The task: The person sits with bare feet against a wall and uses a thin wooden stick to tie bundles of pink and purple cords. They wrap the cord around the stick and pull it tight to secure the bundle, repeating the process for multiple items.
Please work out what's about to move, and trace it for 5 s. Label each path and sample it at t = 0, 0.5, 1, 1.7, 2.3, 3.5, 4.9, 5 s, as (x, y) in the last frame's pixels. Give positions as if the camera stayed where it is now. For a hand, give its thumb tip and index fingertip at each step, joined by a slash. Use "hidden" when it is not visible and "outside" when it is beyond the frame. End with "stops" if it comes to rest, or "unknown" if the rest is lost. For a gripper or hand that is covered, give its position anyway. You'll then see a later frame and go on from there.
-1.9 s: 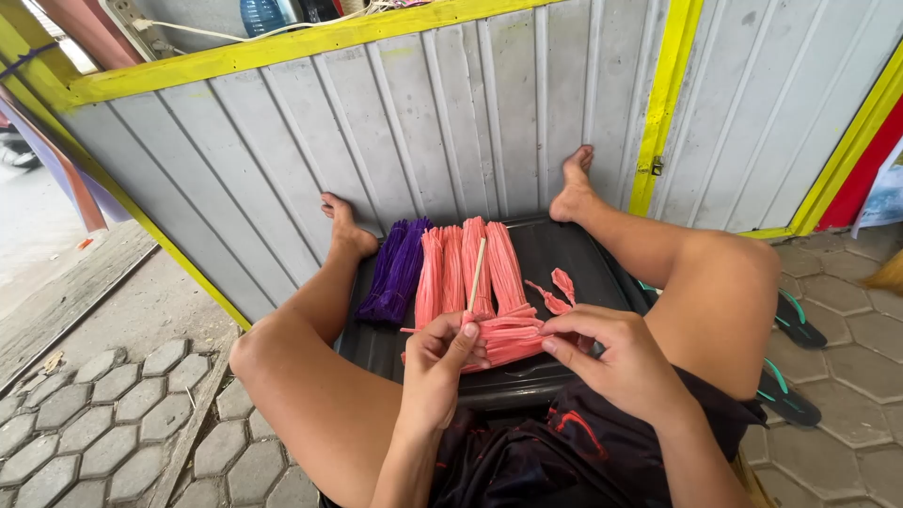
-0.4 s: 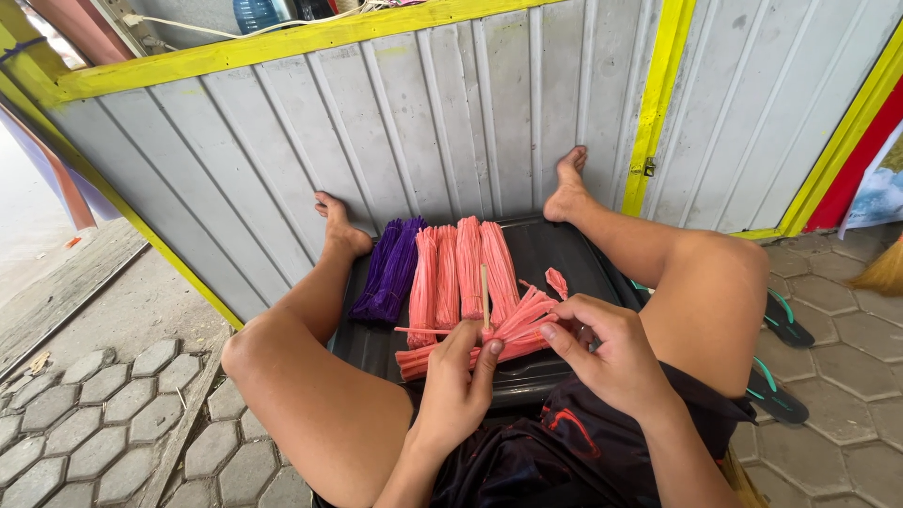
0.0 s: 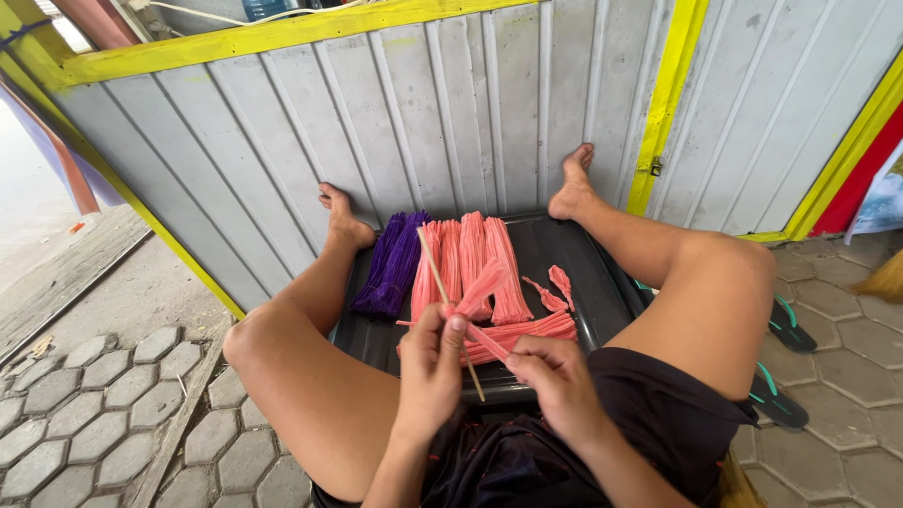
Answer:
thin wooden stick: (449, 308) (453, 326) (446, 314) (459, 340) (448, 317) (516, 340) (458, 312) (459, 310)
small tied bunch of pink cords: (463, 313) (471, 335) (465, 322) (477, 342) (467, 325) (499, 389) (471, 338) (471, 337)
left hand: (457, 316)/(461, 332) (459, 332)/(453, 360) (458, 326)/(463, 338) (465, 340)/(462, 369) (456, 322)/(463, 340) (499, 371)/(487, 390) (460, 330)/(443, 362) (461, 331)/(443, 363)
right hand: (510, 359)/(530, 385) (529, 336)/(527, 313) (517, 360)/(526, 377) (540, 333)/(540, 326) (524, 338)/(529, 354) (539, 327)/(526, 347) (504, 363)/(526, 388) (505, 364)/(519, 388)

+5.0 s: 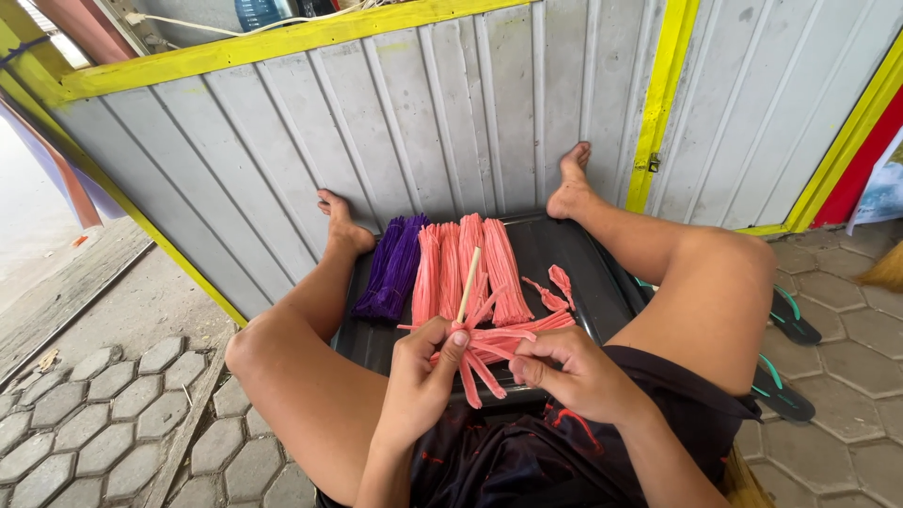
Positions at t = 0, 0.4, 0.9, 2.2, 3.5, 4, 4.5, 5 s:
thin wooden stick: (461, 310) (529, 329) (546, 334) (584, 336) hidden (575, 353) (552, 357) (556, 360)
small tied bunch of pink cords: (474, 337) (515, 374) (520, 375) (537, 392) (492, 375) (499, 366) stops
left hand: (464, 331)/(446, 363) (513, 358)/(495, 385) (512, 362)/(507, 380) (531, 373)/(535, 381) (507, 377)/(506, 393) (496, 369)/(495, 361) (508, 370)/(509, 369) (508, 368)/(508, 361)
right hand: (509, 363)/(523, 387) (556, 326)/(535, 297) (539, 340)/(532, 336) (623, 304)/(615, 302) (506, 370)/(503, 360) (536, 353)/(546, 369) (514, 366)/(526, 366) (515, 356)/(512, 352)

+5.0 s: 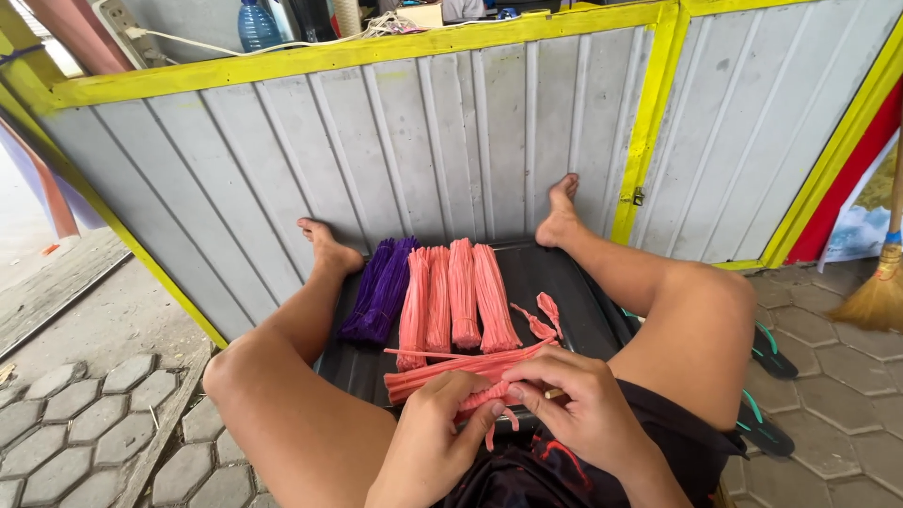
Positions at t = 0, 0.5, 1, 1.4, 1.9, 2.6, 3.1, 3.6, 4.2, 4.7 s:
thin wooden stick: (550, 394) (545, 381) (551, 380) (614, 355) (575, 364) (527, 376) (524, 374) (458, 440) (459, 432) (480, 398)
small tied bunch of pink cords: (491, 398) (494, 393) (489, 390) (442, 372) (447, 339) (470, 357) (469, 351) (376, 338) (392, 352) (453, 354)
left hand: (501, 400)/(501, 393) (506, 398)/(504, 387) (494, 394)/(488, 385) (433, 364)/(438, 376) (448, 351)/(445, 346) (472, 359)/(465, 363) (471, 359)/(453, 350) (376, 345)/(380, 346) (408, 352)/(405, 343) (437, 340)/(471, 356)
right hand: (509, 389)/(505, 384) (509, 385)/(500, 369) (507, 385)/(515, 389) (566, 353)/(570, 360) (481, 422)/(478, 428) (501, 368)/(498, 375) (497, 367)/(501, 386) (463, 451)/(459, 437) (463, 438)/(472, 441) (479, 415)/(494, 425)

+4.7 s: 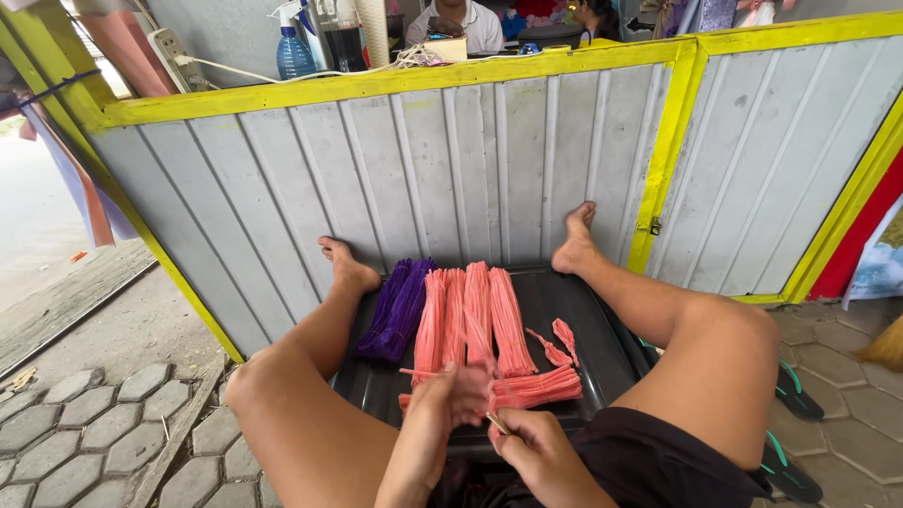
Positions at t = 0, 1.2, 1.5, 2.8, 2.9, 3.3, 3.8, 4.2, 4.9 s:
thin wooden stick: (498, 423) (581, 426) (591, 415) (566, 394) (558, 397) (555, 391) (540, 409) (515, 427) (534, 416)
small tied bunch of pink cords: (473, 378) (462, 373) (494, 390) (384, 348) (397, 355) (417, 354) (414, 353) (405, 347) (473, 368)
left hand: (457, 363)/(491, 380) (466, 373)/(466, 381) (503, 393)/(494, 422) (387, 352)/(395, 346) (405, 357)/(405, 358) (425, 358)/(432, 362) (421, 356)/(428, 359) (403, 349)/(413, 368) (473, 372)/(477, 400)
right hand: (497, 441)/(512, 452) (581, 368)/(584, 377) (596, 351)/(594, 362) (527, 387)/(525, 377) (518, 396)/(515, 384) (520, 383)/(521, 389) (509, 395)/(528, 422) (496, 431)/(512, 450) (493, 397)/(490, 380)

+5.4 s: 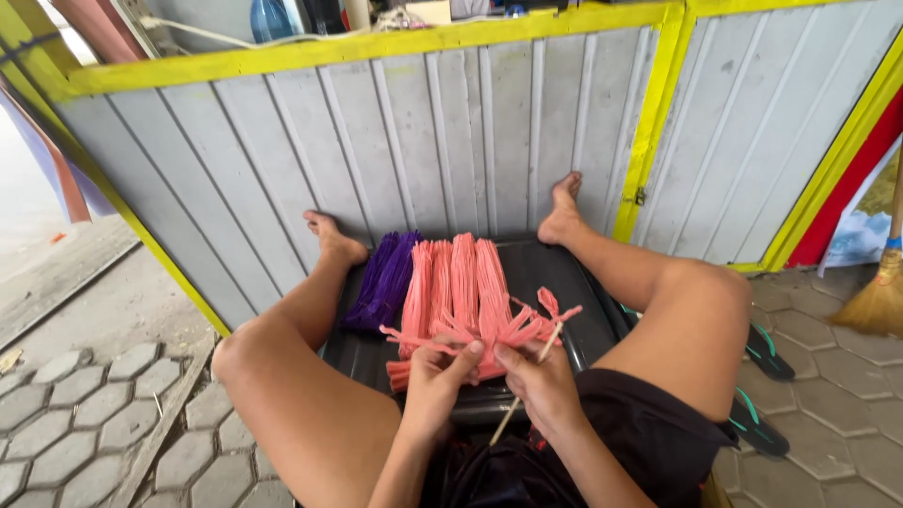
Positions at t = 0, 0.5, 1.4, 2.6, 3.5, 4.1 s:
thin wooden stick: (526, 382) (532, 381) (545, 354) (502, 374) (548, 380) (538, 373)
small tied bunch of pink cords: (487, 340) (501, 336) (483, 349) (477, 357) (490, 378) (464, 356)
left hand: (480, 343)/(478, 365) (471, 342)/(459, 357) (491, 364)/(488, 354) (477, 350)/(484, 321) (516, 419)/(534, 399) (444, 331)/(484, 325)
right hand: (496, 348)/(503, 363) (502, 342)/(526, 365) (497, 351)/(494, 352) (470, 376)/(489, 399) (499, 361)/(489, 355) (506, 339)/(485, 352)

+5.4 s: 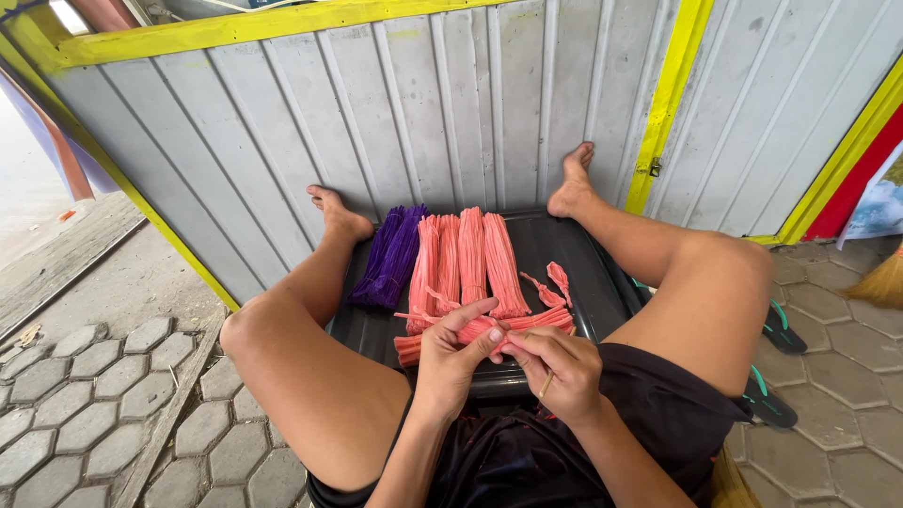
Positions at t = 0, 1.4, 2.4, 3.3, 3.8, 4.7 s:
thin wooden stick: (545, 384) (515, 352) (554, 352) (535, 365) (526, 368) (552, 354)
small tied bunch of pink cords: (480, 333) (452, 338) (485, 348) (481, 369) (481, 385) (484, 330)
left hand: (502, 332)/(498, 300) (417, 302)/(470, 316) (502, 342)/(498, 286) (513, 409)/(496, 304) (506, 443)/(507, 321) (482, 362)/(471, 286)
right hand: (508, 344)/(511, 336) (488, 343)/(482, 366) (510, 328)/(502, 322) (479, 365)/(483, 366) (485, 386)/(477, 362) (512, 326)/(520, 315)

